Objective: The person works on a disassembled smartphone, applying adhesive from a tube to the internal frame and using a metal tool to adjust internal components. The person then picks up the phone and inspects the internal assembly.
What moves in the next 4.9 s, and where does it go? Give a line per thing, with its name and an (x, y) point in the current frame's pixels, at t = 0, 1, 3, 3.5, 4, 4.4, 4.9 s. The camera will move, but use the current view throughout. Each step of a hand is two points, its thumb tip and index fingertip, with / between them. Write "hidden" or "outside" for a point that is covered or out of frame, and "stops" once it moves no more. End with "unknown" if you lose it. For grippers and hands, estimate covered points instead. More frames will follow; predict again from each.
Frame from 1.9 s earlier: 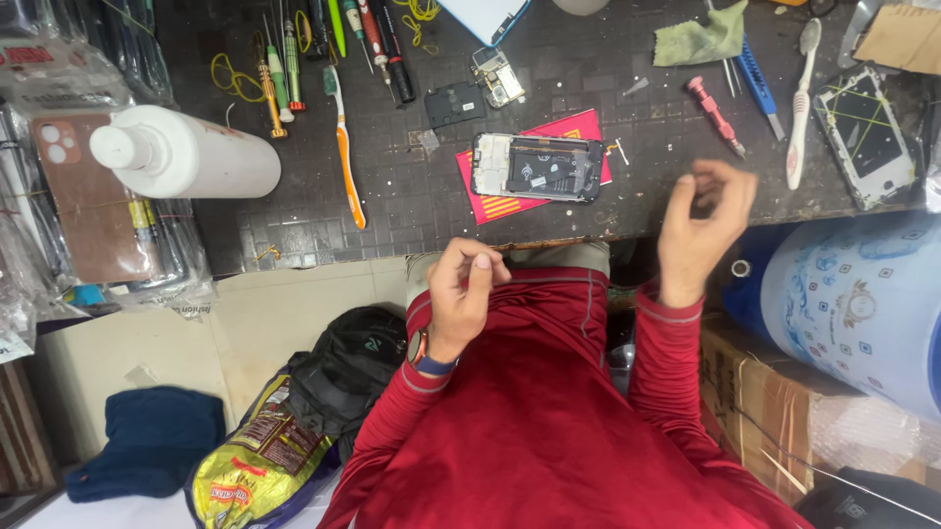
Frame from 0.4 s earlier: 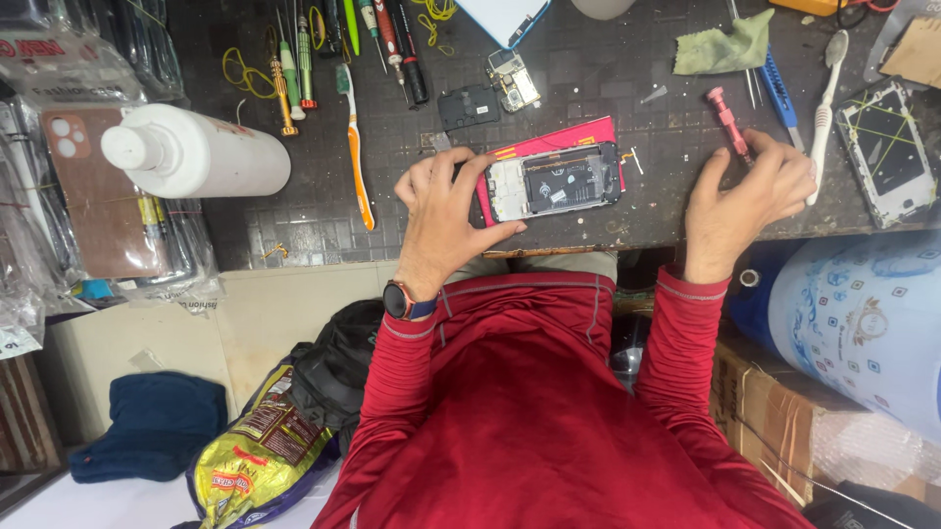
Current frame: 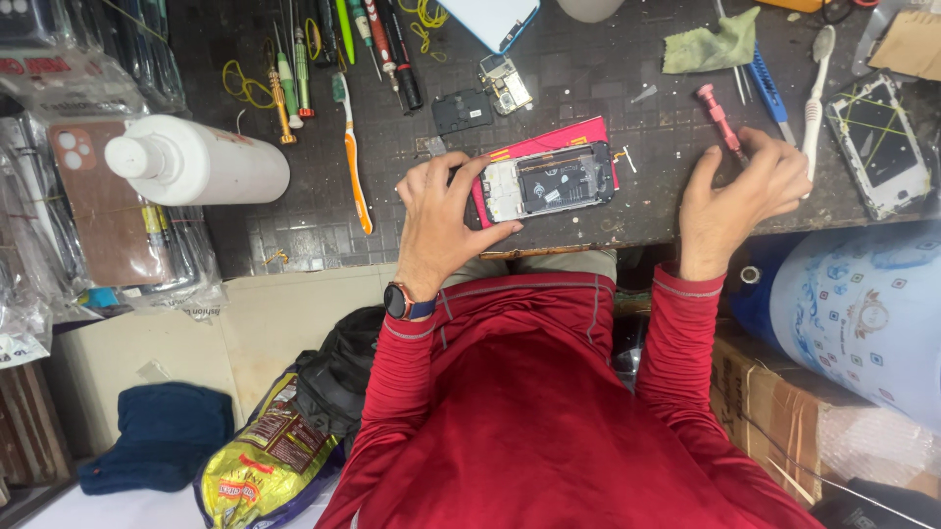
left hand: (518, 230)/(484, 162) (505, 211)/(487, 170) (491, 207)/(485, 202) (491, 208)/(485, 202) (462, 213)/(452, 212) (302, 185)/(208, 238) (291, 156)/(192, 172)
right hand: (714, 160)/(739, 144) (592, 214)/(617, 188) unknown

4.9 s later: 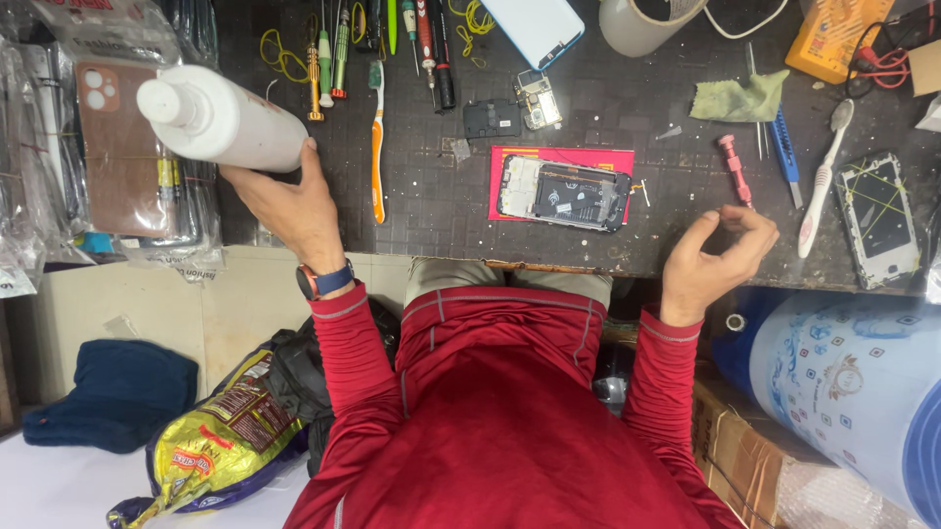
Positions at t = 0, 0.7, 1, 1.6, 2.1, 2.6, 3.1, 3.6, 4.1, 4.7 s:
white plastic bottle: (225, 122) (83, 290) (169, 166) (204, 144) stops
left hand: (309, 134)/(208, 133) (199, 228)/(113, 256) (285, 171)/(200, 168) (318, 176)/(188, 201) (484, 224)/(444, 214) (507, 229)/(501, 228) (507, 237)/(509, 249) (510, 239)/(511, 249) (505, 238)/(507, 251) (498, 237)/(502, 252)
right hand: (715, 217)/(727, 214) (717, 213)/(731, 210) (717, 214)/(731, 210) (663, 217)/(706, 195) (591, 239)/(617, 154) (589, 231)/(622, 154) (626, 200)/(657, 172) (646, 197)/(666, 179) (671, 215)/(678, 213) (580, 271)/(594, 267)

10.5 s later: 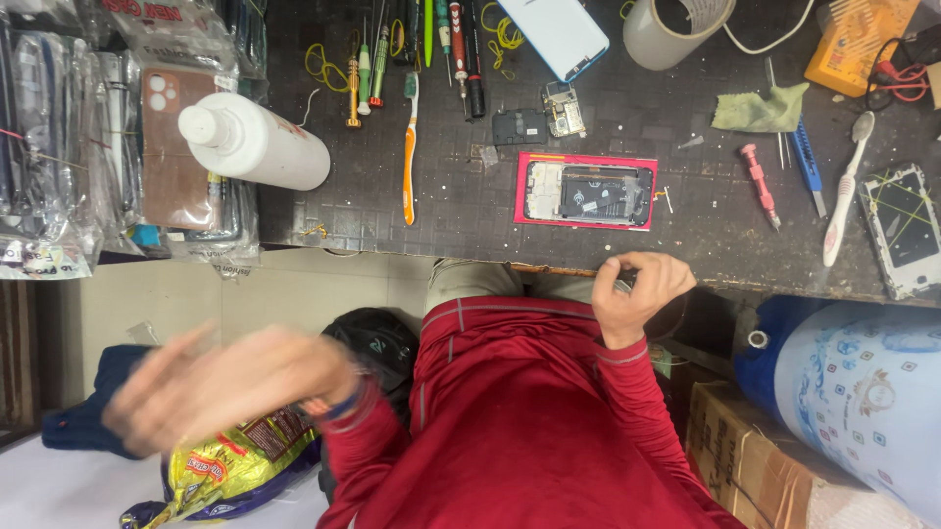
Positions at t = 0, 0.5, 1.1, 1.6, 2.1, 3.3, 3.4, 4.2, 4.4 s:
blue and white T-7000 glue tube: hidden hidden (563, 303) (645, 279) (643, 267) (667, 182) (674, 181) (691, 189) (693, 190)
small white glue cap: hidden hidden (491, 333) hidden hidden (427, 162) stops
right hand: (615, 260)/(623, 263) (607, 254)/(616, 258) (608, 311)/(592, 272) (679, 286)/(654, 259) (658, 275)/(641, 247) (688, 193)/(672, 167) (696, 195)/(679, 170) (715, 201)/(693, 178) (719, 201)/(697, 177)

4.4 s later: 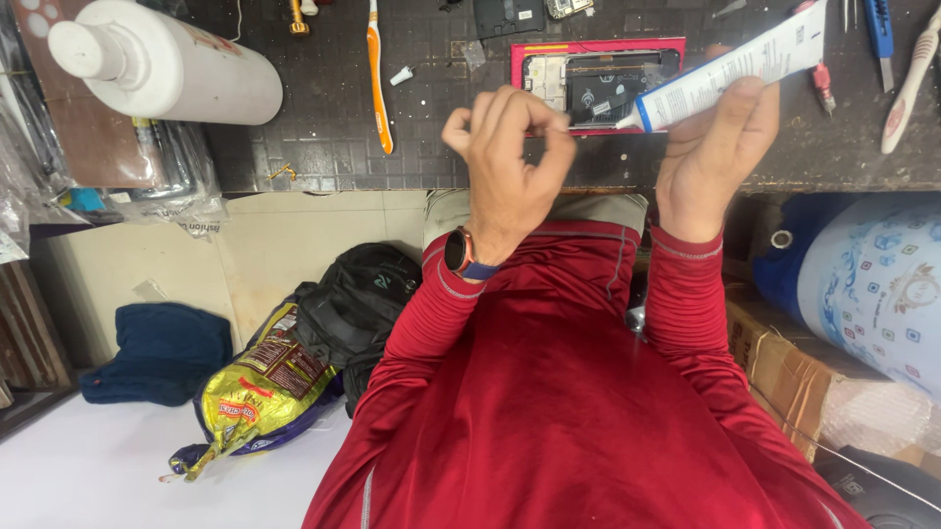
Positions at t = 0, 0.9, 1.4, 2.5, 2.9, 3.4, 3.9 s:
blue and white T-7000 glue tube: (726, 75) (699, 161) (732, 123) (620, 62) (616, 65) (620, 63) (843, 76)
left hand: (564, 122)/(554, 129) (591, 136)/(589, 131) (581, 142)/(579, 137) (596, 186)/(591, 139) (593, 193)/(589, 168) (591, 195)/(586, 179) (584, 196)/(579, 182)
right hand: (759, 86)/(731, 58) (710, 195)/(708, 132) (753, 146)/(726, 104) (628, 72)/(630, 52) (620, 79)/(627, 59) (622, 80)/(627, 58) (934, 44)/(869, 34)

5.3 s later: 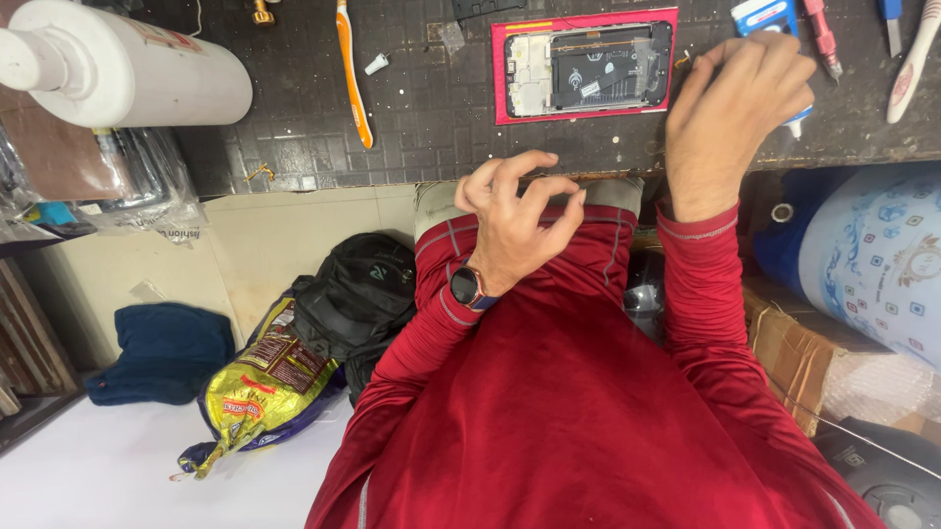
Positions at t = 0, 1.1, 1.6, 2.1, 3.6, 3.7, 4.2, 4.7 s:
small button flex cable: (687, 59) (589, 178) (578, 177) (560, 159) (547, 123) (546, 122) (550, 112) (545, 114)
left hand: (578, 195)/(570, 193) (574, 184)/(591, 187) (559, 182)/(575, 178) (546, 160)/(552, 161) (525, 125)/(558, 98) (524, 124)/(558, 99) (522, 123)/(558, 98) (518, 119)/(538, 98)
right hand: (704, 74)/(714, 67) (569, 181)/(591, 188) (555, 199)/(568, 201) (549, 169)/(560, 171) (551, 138)/(558, 131) (550, 136)/(557, 132) (550, 135)/(555, 120) (556, 136)/(556, 120)

